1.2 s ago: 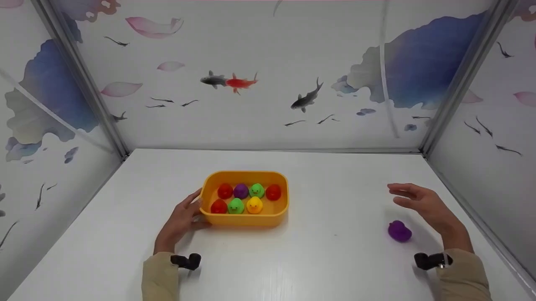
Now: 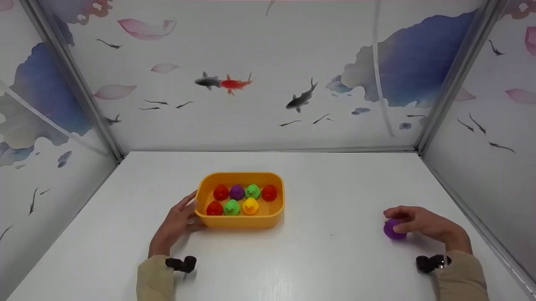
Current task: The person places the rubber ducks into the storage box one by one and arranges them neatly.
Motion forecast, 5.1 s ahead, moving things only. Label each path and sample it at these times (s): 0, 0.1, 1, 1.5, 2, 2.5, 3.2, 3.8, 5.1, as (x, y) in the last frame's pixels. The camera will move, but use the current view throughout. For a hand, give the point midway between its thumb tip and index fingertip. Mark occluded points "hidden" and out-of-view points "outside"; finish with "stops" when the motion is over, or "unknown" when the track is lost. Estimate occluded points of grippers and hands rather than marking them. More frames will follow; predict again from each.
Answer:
purple rubber duck: (395, 229) (396, 229) (386, 217) (370, 205) (346, 200) (333, 199) (296, 193) (275, 194) (268, 207)
right hand: (392, 222) (392, 223) (387, 214) (369, 202) (349, 198) (336, 197) (301, 190) (280, 192) (272, 204)

